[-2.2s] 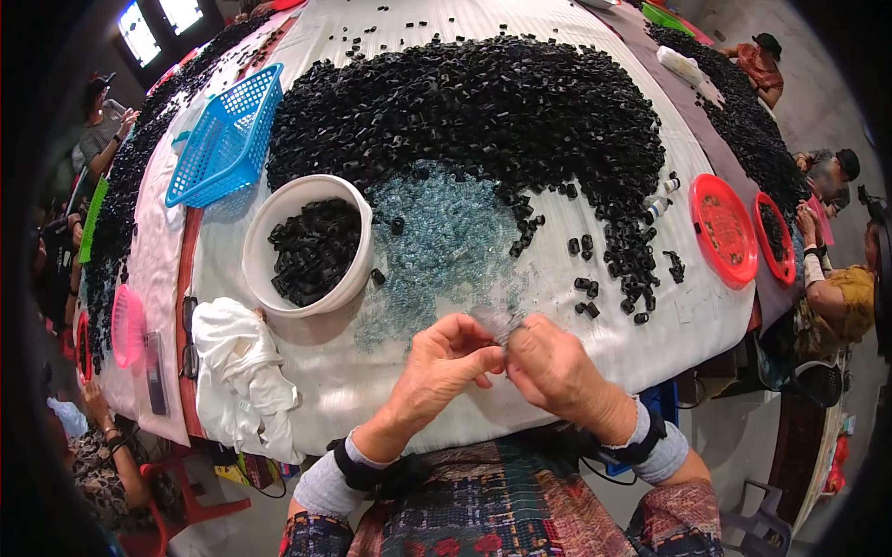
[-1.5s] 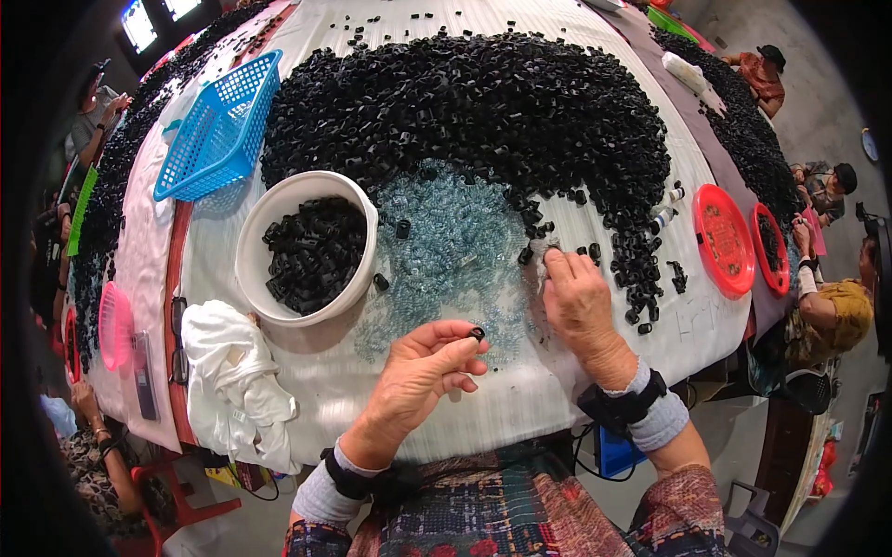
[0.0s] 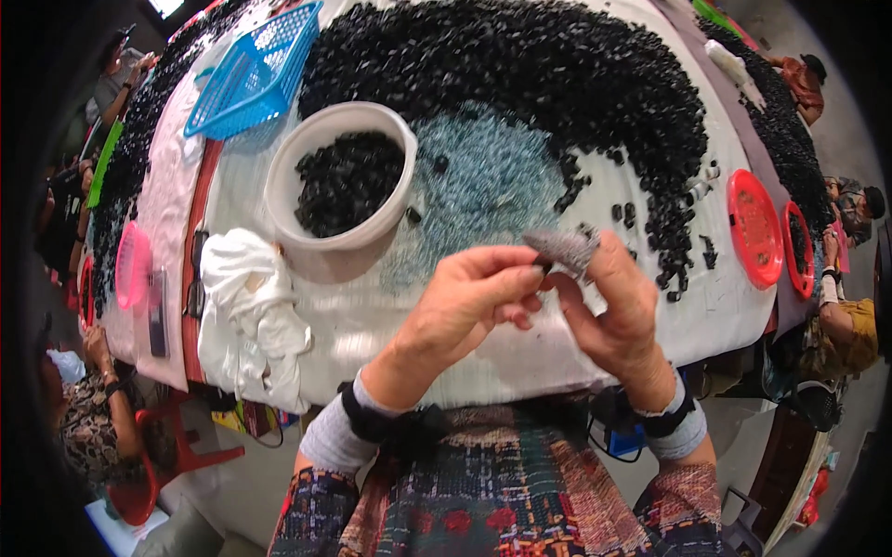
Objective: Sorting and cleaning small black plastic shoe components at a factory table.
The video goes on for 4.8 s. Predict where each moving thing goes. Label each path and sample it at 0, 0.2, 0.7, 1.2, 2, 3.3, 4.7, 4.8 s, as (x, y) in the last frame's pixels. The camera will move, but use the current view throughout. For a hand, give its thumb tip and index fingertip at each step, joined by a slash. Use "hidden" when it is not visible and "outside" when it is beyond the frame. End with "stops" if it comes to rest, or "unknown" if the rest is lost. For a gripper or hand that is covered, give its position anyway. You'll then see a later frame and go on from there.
small black plastic clip piece: (542, 263) (548, 245) (484, 205) (518, 230) (547, 265) (535, 264) (540, 275) (541, 275)
small black plastic clip piece: hidden hidden hidden hidden (590, 250) (542, 264) stops
left hand: (523, 275)/(537, 261) (532, 250)/(545, 242) (461, 205)/(482, 199) (499, 230)/(515, 225) (532, 272)/(543, 260) (529, 273)/(532, 264) (526, 270)/(535, 270) (526, 273)/(534, 271)
right hand: (570, 276)/(556, 240) (576, 264)/(565, 223) (648, 271)/(640, 247) (619, 277)/(611, 266) (597, 262)/(588, 226) (553, 265)/(546, 244) (532, 287)/(551, 264) (529, 290)/(550, 267)

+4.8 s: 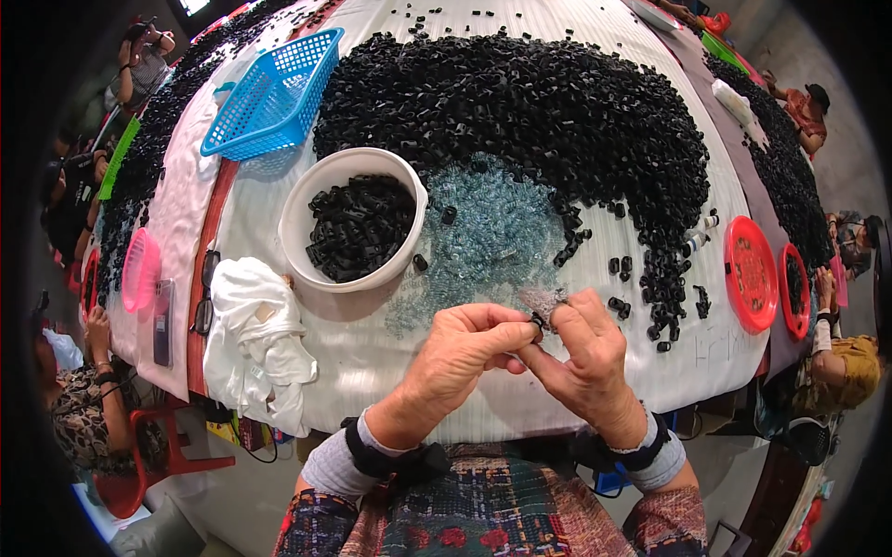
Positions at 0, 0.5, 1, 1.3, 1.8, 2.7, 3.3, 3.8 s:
small black plastic clip piece: hidden hidden (617, 303) (611, 303) (585, 301) (554, 305) (504, 312) (507, 319)
left hand: (522, 326)/(530, 324) (522, 320)/(536, 325) (340, 232)/(370, 229) (332, 234)/(357, 220) (512, 317)/(516, 307) (504, 317)/(507, 307) (500, 309)/(511, 294) (503, 322)/(512, 310)
right hand: (525, 341)/(545, 323) (530, 333)/(555, 329) (635, 276)/(637, 258) (616, 309)/(618, 283) (593, 311)/(589, 282) (562, 313)/(557, 286) (589, 320)/(590, 295) (586, 324)/(583, 306)

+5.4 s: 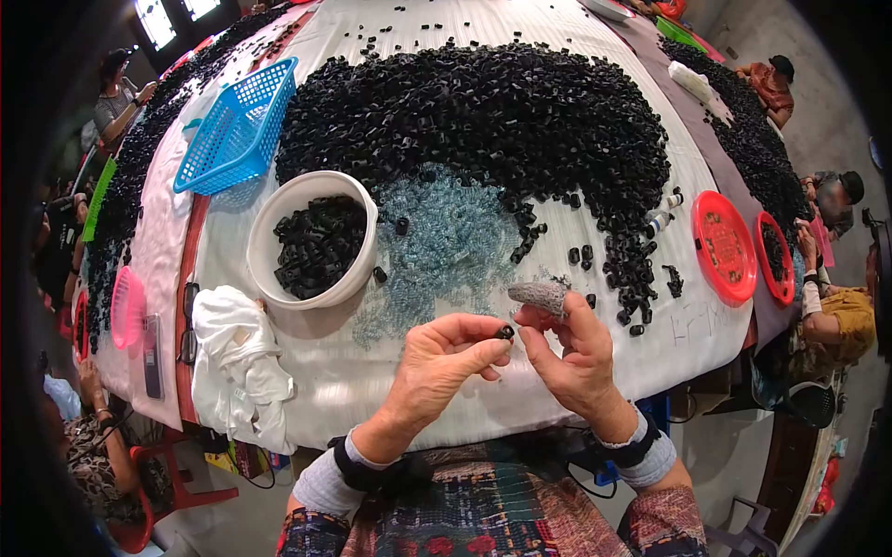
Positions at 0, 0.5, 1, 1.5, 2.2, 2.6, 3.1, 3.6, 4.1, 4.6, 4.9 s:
small black plastic clip piece: (505, 331) (482, 319) (479, 319) (477, 315) (474, 322) (475, 323) (491, 324) (499, 335) (490, 335) stops
small black plastic clip piece: hidden hidden hidden hidden (572, 290) (572, 290) (555, 291) (508, 321) (498, 327) (487, 325) (487, 329)
left hand: (501, 343)/(505, 327) (474, 329)/(480, 316) (472, 328)/(479, 316) (468, 324)/(474, 314) (465, 331)/(474, 319) (466, 332)/(474, 321) (482, 335)/(489, 322) (495, 348)/(498, 326) (487, 346)/(491, 329) (478, 330)/(487, 328) (474, 329)/(489, 329)
right hand: (524, 331)/(528, 299) (613, 311)/(609, 284) (596, 316)/(593, 299) (598, 268)/(591, 254) (583, 298)/(576, 271) (581, 298)/(577, 280) (561, 299)/(555, 274) (517, 327)/(514, 305) (508, 333)/(510, 322) (494, 345)/(503, 323) (477, 358)/(491, 326)

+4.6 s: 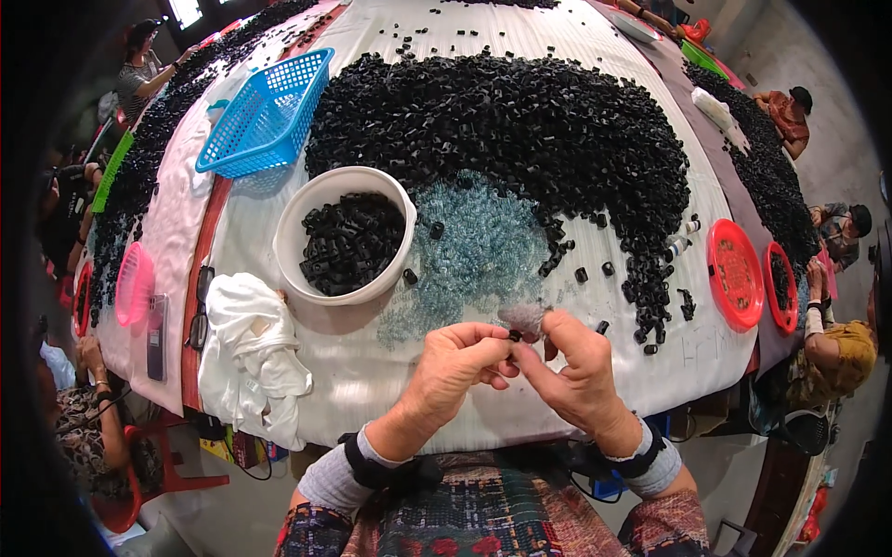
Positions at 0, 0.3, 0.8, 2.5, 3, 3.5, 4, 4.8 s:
tiny bluish metal spring: hidden hidden hidden hidden hidden (526, 335) (531, 333) (519, 318)
left hand: (507, 338)/(514, 338) (504, 337)/(516, 339) (507, 344)/(517, 347) (324, 237)/(349, 226) (433, 299)/(451, 294) (520, 341)/(520, 331) (523, 332)/(523, 327) (507, 311)/(512, 319)
right hand: (520, 355)/(532, 333) (503, 366)/(522, 335) (510, 366)/(531, 347) (590, 308)/(586, 288) (548, 329)/(537, 312) (536, 353)/(536, 328) (543, 333)/(546, 312) (544, 331)/(546, 306)

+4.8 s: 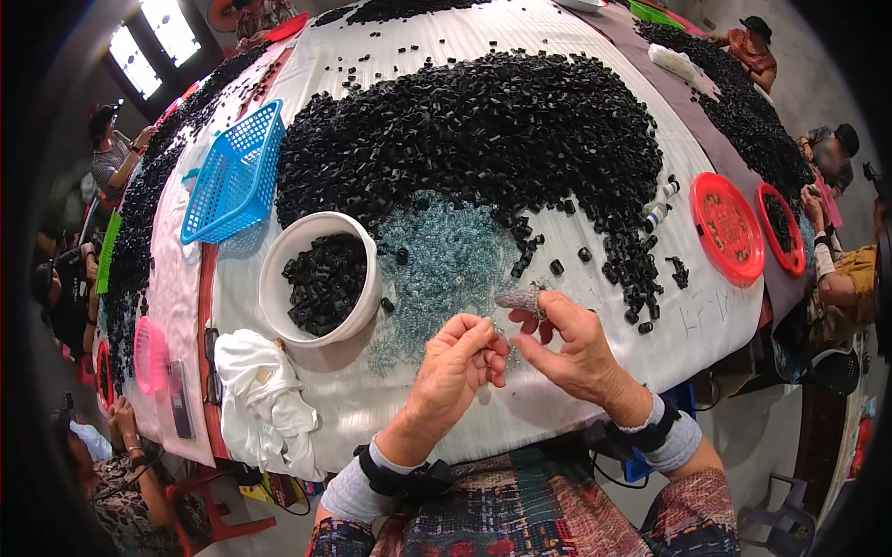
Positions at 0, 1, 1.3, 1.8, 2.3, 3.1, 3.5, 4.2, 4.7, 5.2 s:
small black plastic clip piece: (556, 267) (556, 267) (556, 267) (556, 267) (555, 275) (464, 333) (475, 341) (503, 350) (504, 356) (484, 345)
tiny bluish metal spring: (495, 326) (503, 327) (503, 322) (510, 320) (512, 320) hidden hidden hidden hidden hidden
left hand: (481, 321)/(489, 328) (503, 332)/(500, 329) (497, 322)/(498, 325) (508, 320)/(502, 321) (510, 324)/(507, 315) (465, 338)/(472, 327) (470, 347)/(478, 332) (500, 362)/(500, 344) (507, 366)/(505, 350) (479, 352)/(483, 341)
right hand: (522, 333)/(518, 309) (514, 326)/(509, 303) (518, 325)/(519, 302) (556, 321)/(554, 305) (561, 282)/(553, 259) (588, 305)/(580, 278) (559, 340)/(548, 323) (531, 357)/(521, 328) (521, 366)/(509, 344) (531, 354)/(521, 331)

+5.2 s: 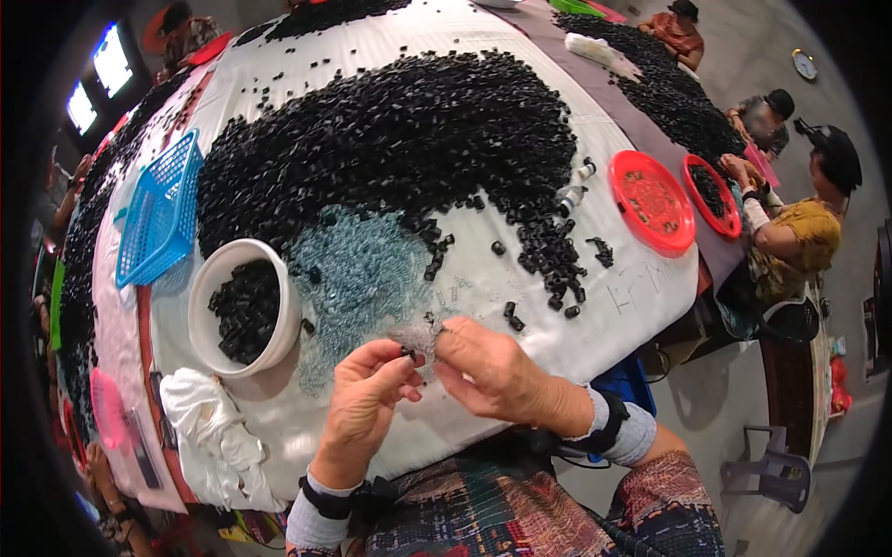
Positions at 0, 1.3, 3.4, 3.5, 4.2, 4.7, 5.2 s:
small black plastic clip piece: (408, 354) (397, 354) (429, 366) (429, 365) (435, 358) (432, 359) (427, 369)
left hand: (404, 361)/(406, 349) (393, 365)/(396, 351) (438, 374)/(434, 353) (439, 373)/(434, 353) (437, 366)/(443, 355) (428, 359)/(440, 357) (422, 359)/(430, 356)
right hand: (455, 357)/(439, 335) (479, 258)/(458, 235) (453, 356)/(441, 343) (454, 356)/(442, 342) (450, 351)/(446, 341) (449, 353)/(443, 344) (429, 382)/(437, 354)

